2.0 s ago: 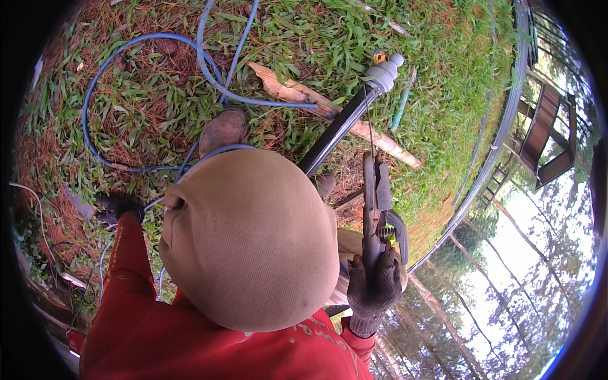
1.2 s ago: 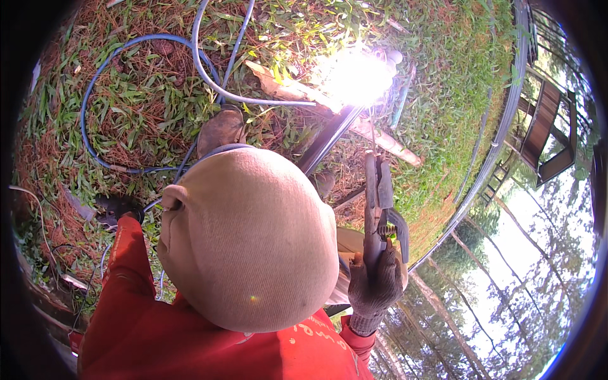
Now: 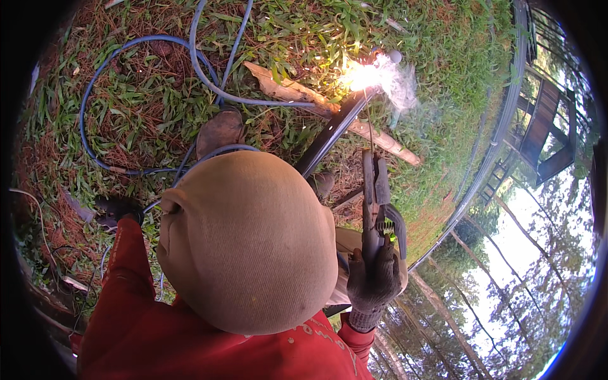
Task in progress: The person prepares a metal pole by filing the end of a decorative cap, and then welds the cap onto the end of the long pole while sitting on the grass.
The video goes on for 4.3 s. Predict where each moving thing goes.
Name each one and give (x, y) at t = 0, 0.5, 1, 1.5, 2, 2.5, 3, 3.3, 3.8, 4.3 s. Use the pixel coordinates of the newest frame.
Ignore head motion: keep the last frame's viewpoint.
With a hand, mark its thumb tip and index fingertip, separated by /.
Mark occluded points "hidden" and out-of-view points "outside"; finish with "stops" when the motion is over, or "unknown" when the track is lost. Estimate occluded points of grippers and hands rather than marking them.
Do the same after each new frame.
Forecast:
welding electrode holder with rod: (374, 201) (371, 203) (370, 201) (370, 200) (368, 201) (368, 200) stops
left hand: (273, 221)/(239, 182) (263, 210)/(246, 174) (265, 210)/(248, 173) (259, 222)/(238, 190) (275, 230)/(249, 184) (277, 230)/(251, 185) (266, 229)/(246, 184) (265, 212)/(249, 180) (271, 228)/(245, 184) (251, 208)/(216, 155)
right hand: (356, 253)/(387, 234) (357, 256)/(371, 236) (353, 253)/(386, 234) (350, 252)/(384, 233) (352, 254)/(379, 236) stops

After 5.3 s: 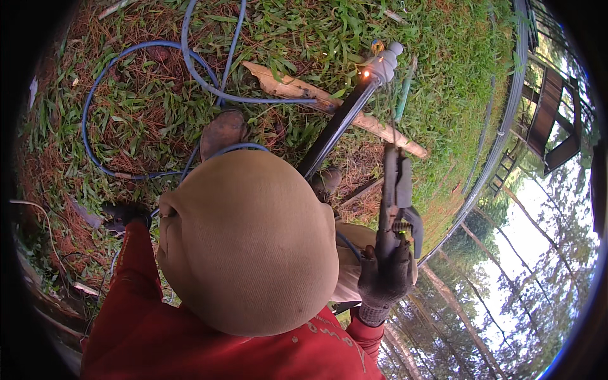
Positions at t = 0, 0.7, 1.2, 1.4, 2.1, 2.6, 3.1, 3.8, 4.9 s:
welding electrode holder with rod: (395, 199) (443, 192) (373, 189) (370, 184) (363, 182) stops
left hand: (277, 217)/(253, 174) (288, 169)/(279, 136) (355, 44)/(320, 42) (420, 45)/(395, 17) (389, 48)/(382, 44) (388, 45)/(382, 42) (391, 49)/(385, 45) (392, 49)/(384, 46) (393, 37)/(385, 41)
right hand: (366, 251)/(399, 235) (421, 207)/(429, 202) (357, 207)/(360, 206) (355, 205)/(360, 201) (349, 206)/(354, 200) stops

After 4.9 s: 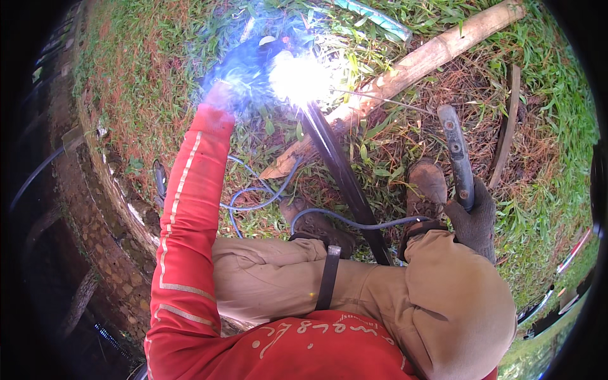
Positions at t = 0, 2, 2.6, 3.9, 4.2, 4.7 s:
left hand: (254, 44)/(274, 37) (265, 44)/(269, 43) stops
right hand: (453, 205)/(460, 194) (453, 200)/(459, 175) (453, 199)/(459, 173) (453, 196)/(461, 175) (452, 196)/(461, 169) (450, 198)/(457, 168)

